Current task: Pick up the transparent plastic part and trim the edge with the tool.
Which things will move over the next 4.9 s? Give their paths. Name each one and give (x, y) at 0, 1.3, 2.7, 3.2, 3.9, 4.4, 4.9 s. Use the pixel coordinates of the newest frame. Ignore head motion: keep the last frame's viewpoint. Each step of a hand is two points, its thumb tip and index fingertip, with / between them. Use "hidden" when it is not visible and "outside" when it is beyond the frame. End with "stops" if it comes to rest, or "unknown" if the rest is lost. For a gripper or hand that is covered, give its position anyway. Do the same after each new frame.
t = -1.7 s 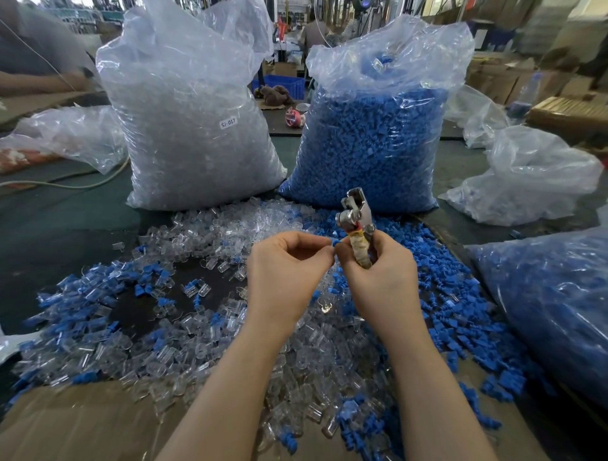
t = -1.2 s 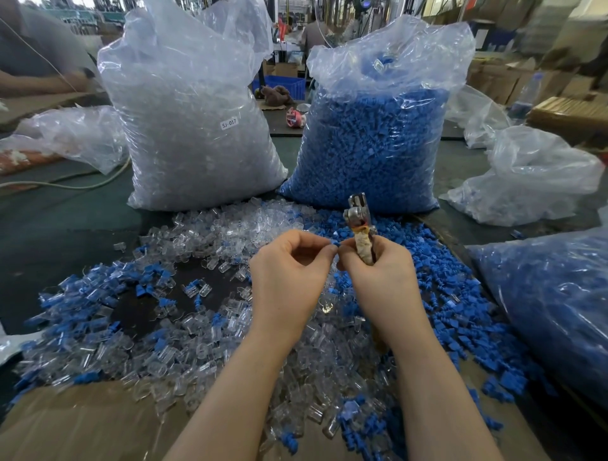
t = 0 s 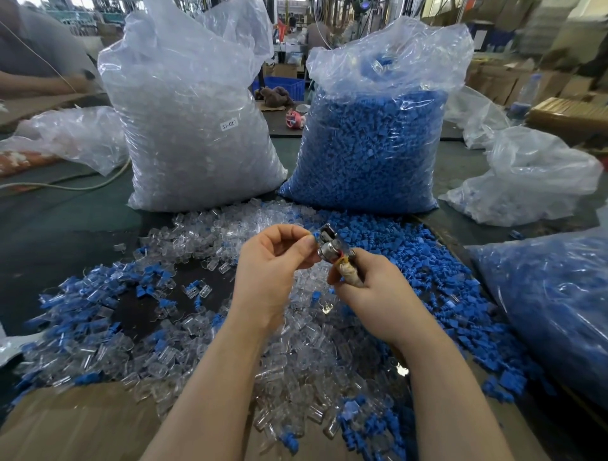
metal cutting pliers with taped yellow handle: (342, 259) (372, 269) (363, 273) (378, 239) (361, 232) (359, 231) (351, 253)
small clear and blue plastic part: hidden hidden (290, 253) (316, 255) (336, 250) (335, 242) (323, 237)
left hand: (313, 242)/(313, 239) (144, 237)/(153, 229) (291, 246)/(282, 240) (316, 254)/(311, 246) (333, 254)/(330, 246) (336, 248)/(329, 243) (317, 242)/(318, 238)
right hand: (336, 281)/(333, 281) (375, 285)/(385, 284) (369, 288)/(377, 293) (354, 257)/(361, 265) (341, 245)/(349, 249) (339, 252)/(336, 244) (337, 277)/(337, 269)

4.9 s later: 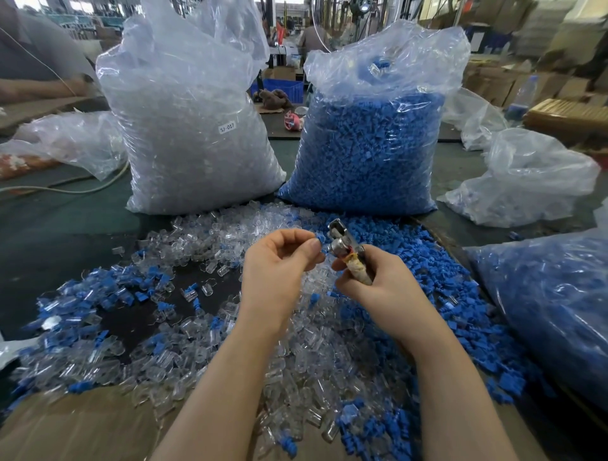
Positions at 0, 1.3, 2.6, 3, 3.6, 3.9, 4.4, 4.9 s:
metal cutting pliers with taped yellow handle: (350, 256) (344, 261) (354, 259) (338, 263) (318, 259) (377, 242) (355, 253) (362, 235)
right hand: (336, 279)/(335, 272) (339, 289)/(334, 278) (356, 279)/(362, 279) (338, 278)/(352, 279) (338, 291)/(340, 251) (390, 276)/(410, 259) (370, 295)/(374, 285) (363, 277)/(356, 269)

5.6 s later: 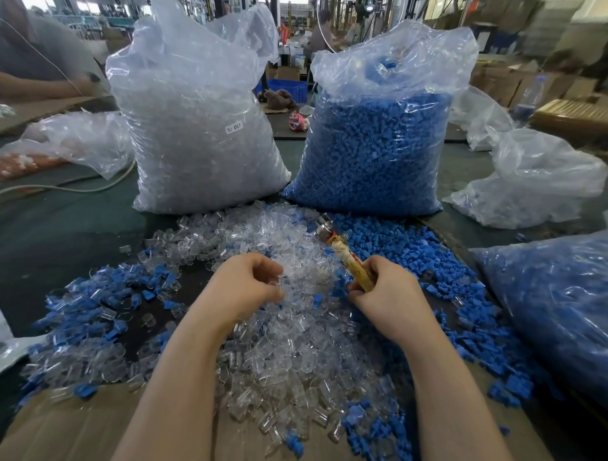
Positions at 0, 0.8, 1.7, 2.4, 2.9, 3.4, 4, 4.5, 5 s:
metal cutting pliers with taped yellow handle: (345, 254) (341, 247) (367, 217) (341, 228) (368, 216) (360, 217) (352, 216) (342, 245) (332, 255)
small clear and blue plastic part: hidden (294, 259) (327, 261) (329, 254) (328, 252) (336, 245) (338, 244) (303, 228) (299, 227)
left hand: (282, 296)/(282, 274) (294, 259)/(282, 255) (325, 257)/(328, 256) (324, 257)/(333, 248) (328, 257)/(324, 250) (335, 253)/(330, 249) (335, 244)/(331, 243) (297, 231)/(299, 230) (293, 230)/(295, 229)
right hand: (350, 290)/(357, 282) (341, 280)/(350, 276) (331, 258)/(346, 257) (338, 266)/(333, 260) (344, 248)/(348, 255) (342, 244)/(347, 252) (338, 249)/(338, 253) (341, 295)/(344, 279) (334, 302)/(341, 284)

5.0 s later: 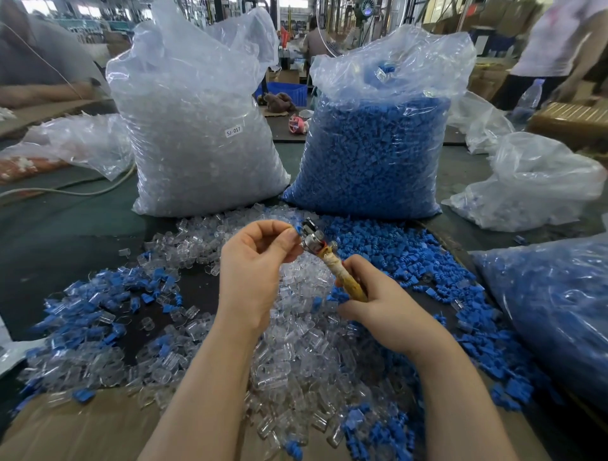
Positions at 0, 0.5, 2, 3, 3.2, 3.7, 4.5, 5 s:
metal cutting pliers with taped yellow handle: (332, 259) (332, 259) (350, 259) (372, 224) (376, 219) (367, 218) (353, 222) (344, 226)
small clear and blue plastic part: hidden hidden hidden (289, 251) (321, 247) (342, 257) (339, 246) (337, 247)
left hand: (292, 234)/(294, 232) (294, 235)/(298, 231) (128, 253)/(133, 245) (288, 253)/(285, 243) (320, 248)/(317, 238) (340, 258)/(333, 252) (338, 250)/(334, 247) (332, 251)/(332, 250)
right hand: (334, 306)/(341, 288) (340, 305)/(341, 290) (347, 281)/(359, 291) (355, 251)/(355, 259) (354, 246)/(353, 253) (348, 243)/(350, 253) (342, 247)/(345, 259) (337, 255)/(342, 253)

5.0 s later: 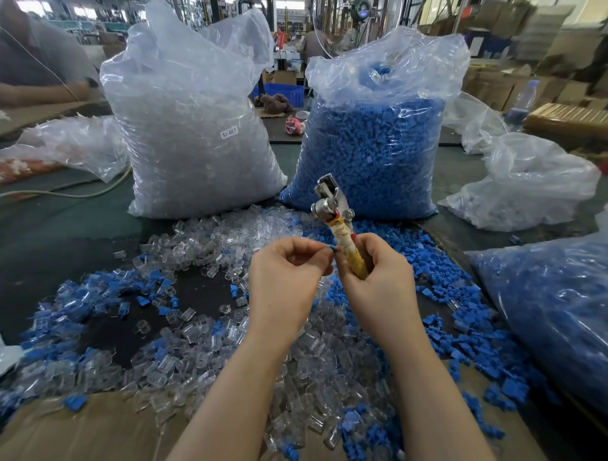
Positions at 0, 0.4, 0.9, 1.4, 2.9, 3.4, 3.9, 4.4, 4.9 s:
metal cutting pliers with taped yellow handle: (340, 227) (342, 252) (338, 259) (338, 260) (333, 260) (365, 255) (357, 274) (360, 267) (366, 247)
small clear and blue plastic part: (333, 248) (312, 242) (305, 236) (306, 237) (284, 234) hidden hidden hidden hidden
left hand: (328, 252)/(328, 251) (308, 246)/(308, 243) (299, 241)/(301, 239) (302, 242)/(304, 238) (280, 240)/(282, 234) unknown
right hand: (333, 256)/(338, 255) (335, 287)/(342, 282) (334, 302)/(343, 287) (345, 305)/(344, 287) (343, 303)/(339, 289) (374, 275)/(374, 268) (365, 296)/(376, 295) (367, 289)/(378, 289) (363, 274)/(352, 273)

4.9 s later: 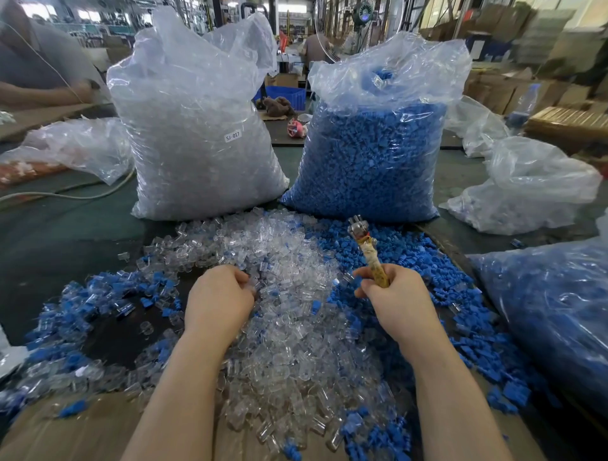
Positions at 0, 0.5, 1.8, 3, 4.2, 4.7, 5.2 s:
metal cutting pliers with taped yellow handle: (368, 250) (376, 233) (359, 232) (349, 249) (327, 268) (365, 264) (361, 275)
small clear and blue plastic part: hidden (319, 263) (334, 254) (309, 242) (299, 242) hidden hidden
left hand: (250, 281)/(247, 276) (319, 266)/(316, 259) (335, 262)/(329, 256) (306, 247)/(305, 241) (294, 249)/(294, 243) unknown
right hand: (365, 276)/(354, 276) (359, 268)/(359, 266) (340, 254)/(345, 259) (338, 286)/(344, 283) (334, 303)/(336, 297) (370, 280)/(373, 272) (373, 296)/(382, 293)

